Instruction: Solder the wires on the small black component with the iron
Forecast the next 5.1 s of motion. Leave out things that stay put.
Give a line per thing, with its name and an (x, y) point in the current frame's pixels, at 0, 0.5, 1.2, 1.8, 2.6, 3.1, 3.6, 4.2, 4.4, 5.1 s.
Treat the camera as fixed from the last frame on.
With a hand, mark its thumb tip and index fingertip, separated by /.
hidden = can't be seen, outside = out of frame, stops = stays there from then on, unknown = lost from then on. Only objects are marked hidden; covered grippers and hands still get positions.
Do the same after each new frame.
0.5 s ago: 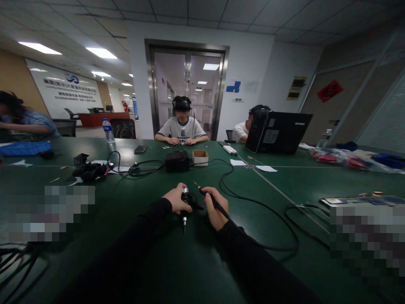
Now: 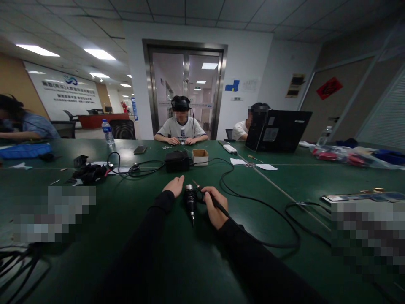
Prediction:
left hand: (184, 176)/(182, 181) (185, 181)/(188, 183) (188, 185)/(189, 180) stops

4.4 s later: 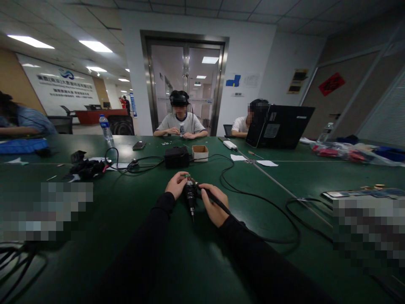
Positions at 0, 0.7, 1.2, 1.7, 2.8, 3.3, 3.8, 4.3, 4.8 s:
black corded soldering iron: (211, 195) (211, 196) (212, 196) (212, 196) (217, 196) (218, 197) (217, 194) stops
right hand: (204, 190)/(199, 187) (203, 191)/(198, 189) (204, 190)/(200, 188) (204, 190)/(199, 189) (210, 190)/(206, 187) (212, 191)/(207, 188) (211, 189)/(206, 186) (213, 185)/(208, 183) (212, 186)/(208, 185)

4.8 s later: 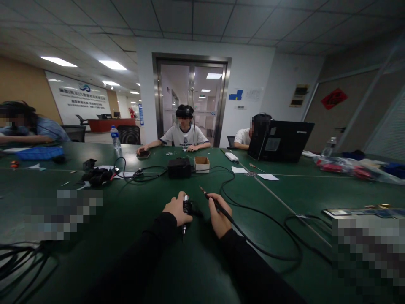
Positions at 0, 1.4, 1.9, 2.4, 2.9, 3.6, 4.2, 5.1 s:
black corded soldering iron: (217, 204) (218, 208) (218, 207) (219, 206) (218, 206) (214, 205) (211, 208) (210, 210)
small black component with silver ends: (187, 209) (78, 254) (166, 217) (193, 206) stops
left hand: (189, 219)/(185, 199) (76, 262)/(87, 231) (170, 225)/(169, 203) (199, 211)/(192, 193) (189, 185)/(189, 192) (189, 192)/(189, 189) stops
right hand: (211, 199)/(208, 197) (211, 201)/(208, 199) (211, 200)/(208, 198) (212, 200)/(208, 197) (211, 198)/(207, 196) (207, 199)/(203, 195) (203, 202)/(199, 199) (203, 204)/(198, 201)

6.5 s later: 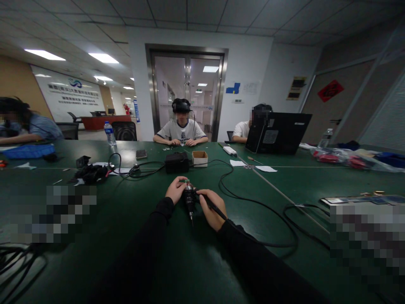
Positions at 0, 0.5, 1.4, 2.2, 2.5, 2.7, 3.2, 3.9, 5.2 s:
left hand: (188, 183)/(187, 180) (189, 184)/(187, 180) (188, 184)/(186, 180) (187, 184)/(186, 180) (188, 184)/(186, 180) (188, 184)/(186, 180) (185, 184)/(186, 183) (197, 206)/(191, 187) unknown
right hand: (201, 196)/(196, 194) (201, 196)/(196, 194) (202, 196)/(197, 194) (202, 196)/(197, 195) (201, 196)/(197, 195) (202, 196)/(197, 195) (206, 193)/(201, 191) stops

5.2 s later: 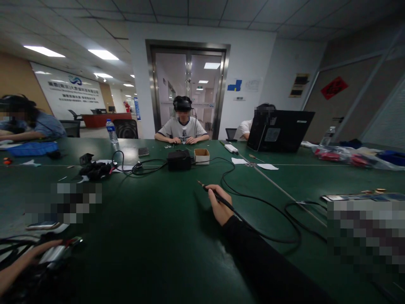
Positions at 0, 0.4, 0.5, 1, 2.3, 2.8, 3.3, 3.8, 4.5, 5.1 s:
black corded soldering iron: (217, 196) (215, 197) (215, 196) (217, 195) (208, 197) stops
small black component with silver ends: hidden (111, 240) (141, 224) (192, 196) stops
right hand: (210, 191)/(206, 190) (209, 191)/(204, 190) (209, 191)/(204, 190) (211, 189)/(206, 188) (201, 191)/(197, 189) stops

